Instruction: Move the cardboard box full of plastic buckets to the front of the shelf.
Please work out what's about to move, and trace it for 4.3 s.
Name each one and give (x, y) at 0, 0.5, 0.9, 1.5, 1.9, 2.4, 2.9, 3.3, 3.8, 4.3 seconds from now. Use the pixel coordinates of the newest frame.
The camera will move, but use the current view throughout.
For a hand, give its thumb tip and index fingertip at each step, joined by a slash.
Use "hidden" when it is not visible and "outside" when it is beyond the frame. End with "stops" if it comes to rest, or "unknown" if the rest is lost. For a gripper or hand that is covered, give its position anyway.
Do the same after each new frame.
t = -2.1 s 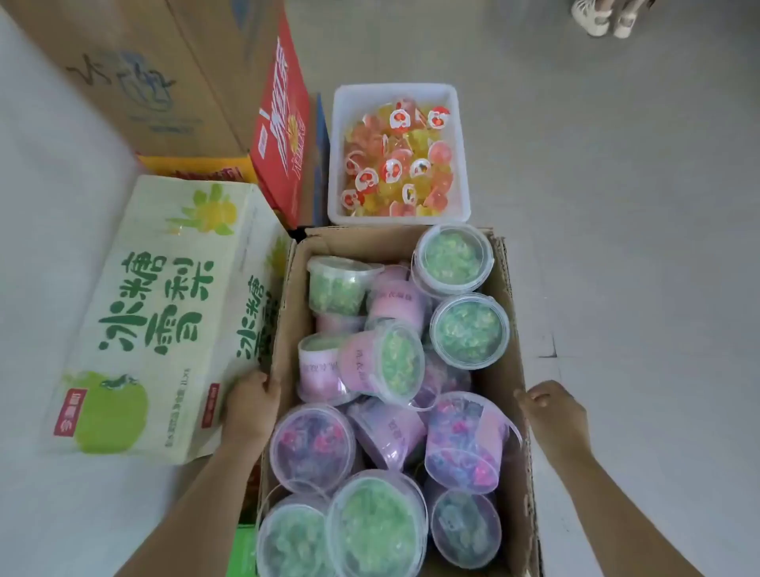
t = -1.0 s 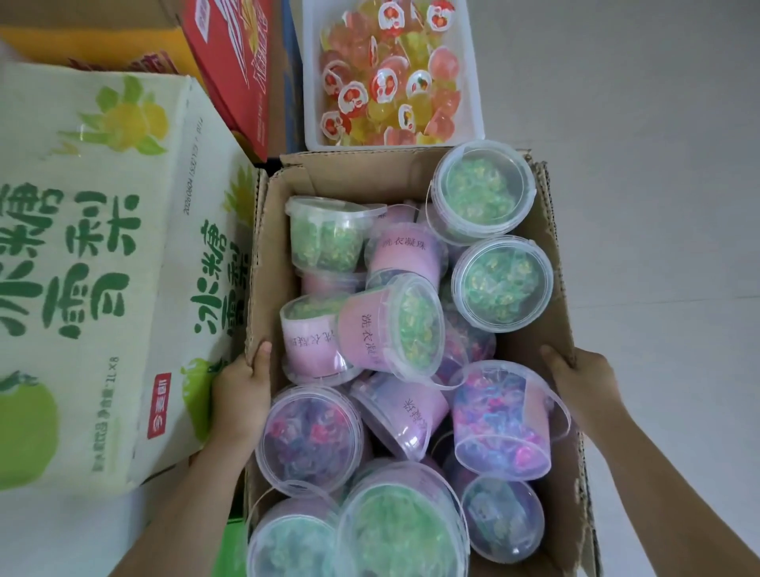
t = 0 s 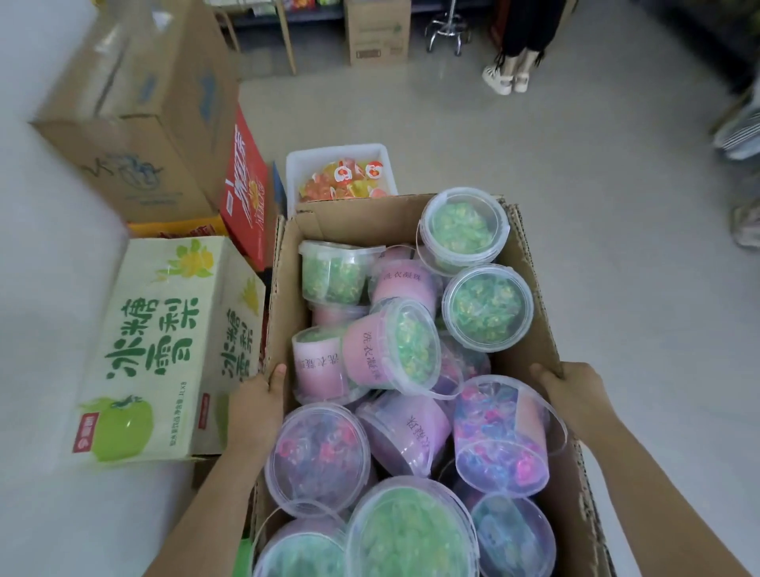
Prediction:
open cardboard box of plastic buckets: (416, 399) (609, 387) (675, 312) (609, 134) (585, 67) (554, 1) outside outside outside outside
pink-labelled bucket of green pods: (392, 347) (566, 326) (628, 250) (577, 98) (556, 34) outside outside outside outside outside
pink-labelled bucket of green pods: (412, 535) (651, 521) (731, 439) (644, 208) (612, 123) (589, 37) outside outside outside outside
bucket of pink and blue pods: (318, 459) (512, 460) (583, 373) (541, 176) (526, 101) (513, 32) outside outside outside outside
pink-labelled bucket of green pods: (302, 552) (550, 573) (640, 479) (576, 219) (555, 130) (548, 46) outside outside outside outside
pink-labelled bucket of green pods: (463, 230) (644, 189) (714, 115) outside outside outside outside outside outside outside
bucket of pink and blue pods: (404, 283) (573, 252) (637, 180) (585, 42) outside outside outside outside outside outside
left hand: (280, 359)/(278, 370) (446, 355)/(429, 380) (518, 273)/(495, 299) (494, 104)/(483, 133) (485, 37)/(474, 70) outside/(462, 13) outside outside outside outside
right hand: (535, 365)/(548, 395) (735, 339)/outside outside (705, 102)/(718, 115) (668, 36)/(679, 47) outside outside outside outside outside

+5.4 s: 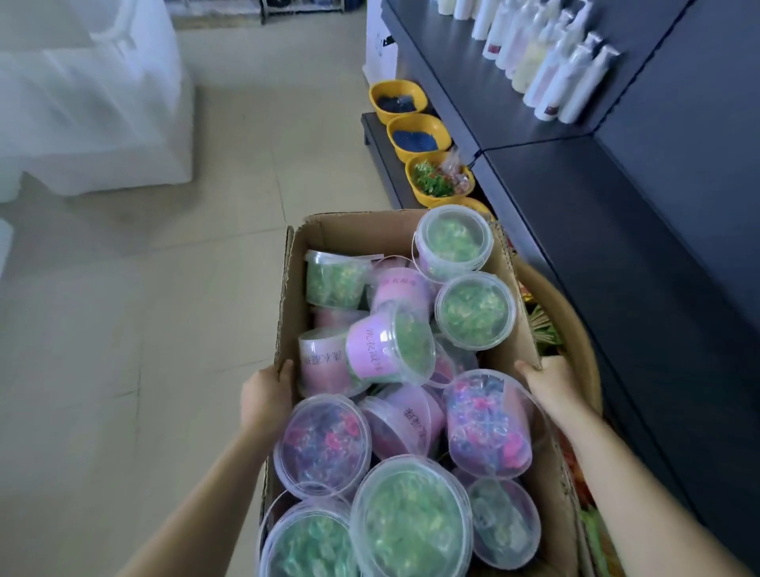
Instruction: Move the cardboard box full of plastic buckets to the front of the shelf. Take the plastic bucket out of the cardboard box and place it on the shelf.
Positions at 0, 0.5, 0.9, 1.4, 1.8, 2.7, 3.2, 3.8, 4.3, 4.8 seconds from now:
open cardboard box of plastic buckets: (416, 393) (429, 370) (428, 371) (426, 367) (425, 359) (411, 342) stops
pink-labelled bucket of green pods: (391, 345) (407, 329) (408, 329) (409, 328) (413, 319) (408, 315) (413, 321) (445, 295) (431, 307) (390, 249)
pink-labelled bucket of green pods: (411, 519) (457, 449) (461, 436) (460, 429) (462, 411) (456, 413) (464, 410) (488, 382) (487, 384) (426, 336)
bucket of pink and blue pods: (323, 446) (372, 421) (379, 418) (380, 409) (386, 395) stops
pink-labelled bucket of green pods: (309, 542) (386, 494) (396, 482) (403, 477) (410, 456) (401, 460) stops
pink-labelled bucket of green pods: (452, 242) (436, 238) (429, 249) (427, 251) (428, 248) stops
left hand: (283, 360)/(283, 386) (331, 351)/(333, 373) (339, 349)/(339, 371) (341, 360)/(338, 371) (340, 297)/(343, 305) (393, 299)/(390, 299) (406, 332)/(408, 310) (455, 300)/(455, 294) (435, 317)/(450, 301) (402, 260)/(422, 245)
right hand: (514, 363)/(520, 380) (500, 318)/(507, 330) (490, 319)/(499, 328) (502, 323)/(509, 332) (515, 331)/(518, 338) (445, 442)/(452, 452) (421, 415)/(496, 451) (458, 382)/(522, 434) (449, 385)/(517, 427) (437, 346)/(454, 363)

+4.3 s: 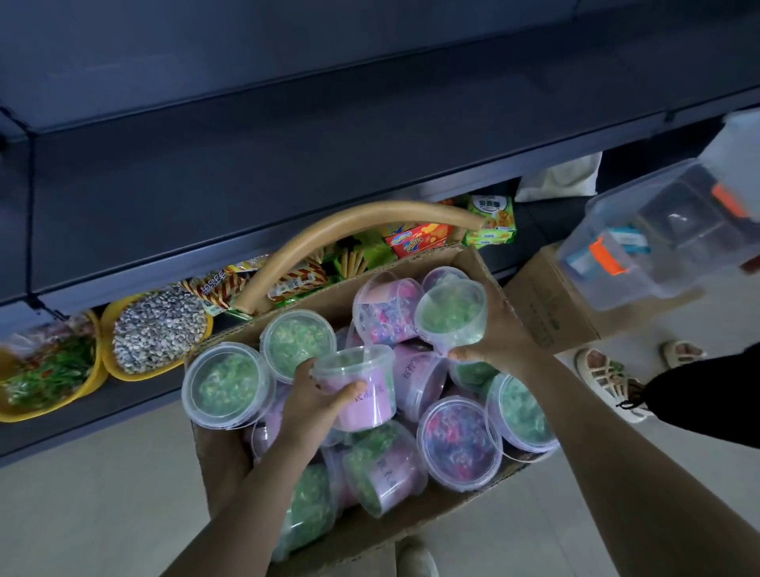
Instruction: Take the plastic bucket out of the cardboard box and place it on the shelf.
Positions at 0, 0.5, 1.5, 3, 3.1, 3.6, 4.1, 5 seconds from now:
pink-labelled bucket of green pods: (357, 387) (321, 471) hidden outside outside outside outside outside
pink-labelled bucket of green pods: (451, 315) (470, 384) hidden outside outside outside outside outside
left hand: (371, 381)/(329, 355) (342, 469)/(292, 425) unknown
right hand: (446, 358)/(475, 285) (466, 390)/(491, 366) unknown

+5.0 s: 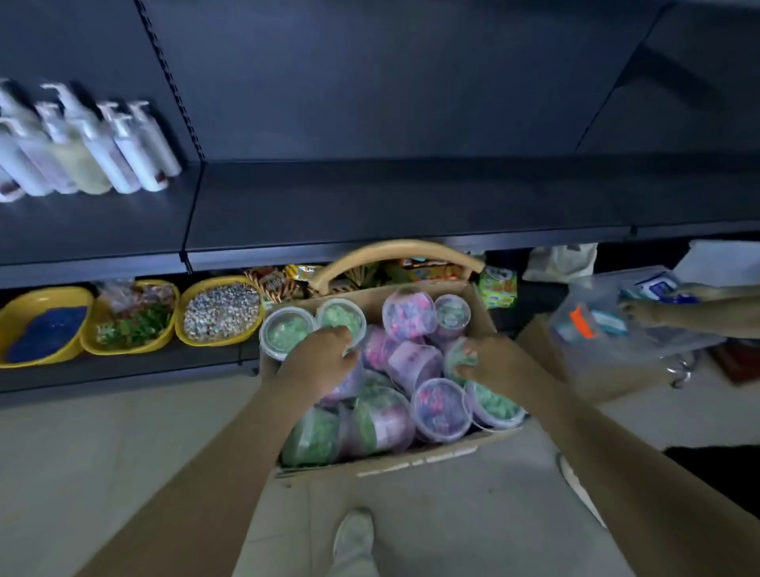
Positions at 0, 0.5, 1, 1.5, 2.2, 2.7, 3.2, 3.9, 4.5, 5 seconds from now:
bucket of pink and blue pods: (441, 409) (441, 409) (444, 407) (444, 409) (407, 367) (383, 338) (382, 338) (379, 344) outside outside
pink-labelled bucket of green pods: (496, 402) (496, 402) (494, 400) (490, 395) (468, 377) (446, 401) (446, 405) (459, 366) (432, 28) outside
left hand: (353, 347)/(346, 344) (391, 392)/(386, 392) (432, 403)/(411, 396) (431, 405)/(413, 404) (385, 355)/(377, 377) (389, 352)/(362, 330) (389, 357)/(372, 323) (397, 341)/(354, 309) outside outside
right hand: (454, 365)/(464, 359) (487, 417)/(507, 400) (488, 434)/(520, 399) (479, 425)/(515, 388) (460, 379)/(493, 365) (430, 388)/(471, 383) (433, 405)/(460, 386) (463, 354)/(479, 340) outside outside

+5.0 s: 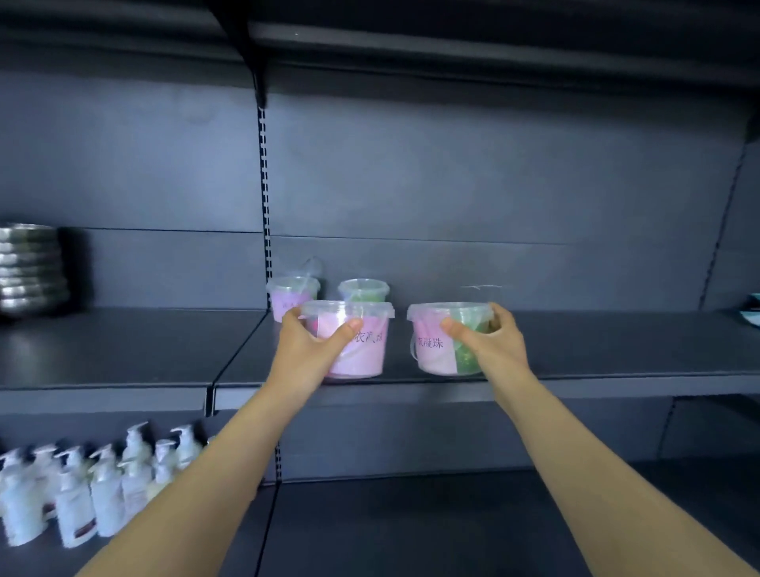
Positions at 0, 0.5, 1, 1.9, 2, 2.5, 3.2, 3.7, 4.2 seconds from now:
bucket of pink and blue pods: (349, 339) (362, 299) (366, 304) (413, 306) (433, 309) (695, 398) outside (678, 305) (620, 295)
pink-labelled bucket of green pods: (450, 338) (434, 309) (425, 298) stops
left hand: (353, 318)/(311, 302) (368, 294)/(341, 277) (372, 297)/(348, 281) (417, 297)/(391, 277) (436, 299)/(410, 280) (730, 386)/(645, 335) outside (687, 294)/(649, 274) (631, 300)/(605, 275)
right hand: (444, 321)/(484, 301) (420, 302)/(444, 295) (410, 296)/(437, 290) (470, 308)/(470, 314) (485, 318)/(481, 323) outside/(756, 435) outside (703, 316)/(694, 310) (635, 306)/(631, 301)

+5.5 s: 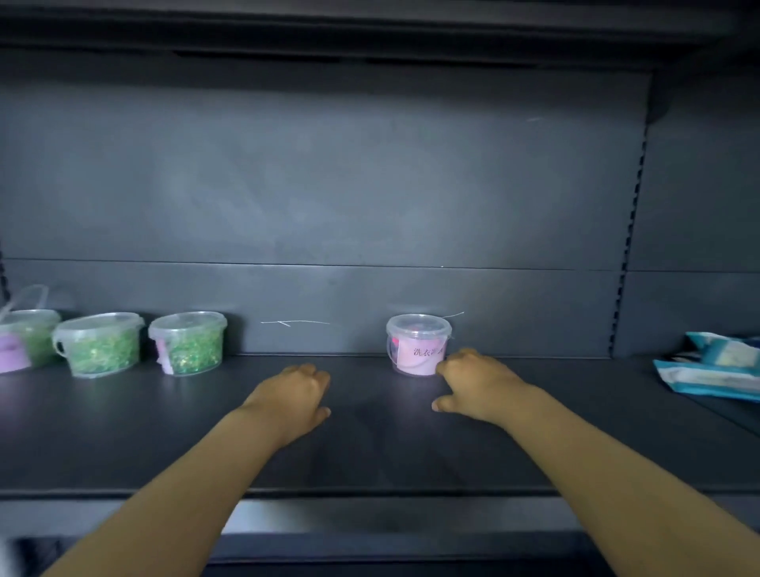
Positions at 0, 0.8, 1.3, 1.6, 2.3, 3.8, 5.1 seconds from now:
right hand: (429, 401)/(445, 380) outside unknown

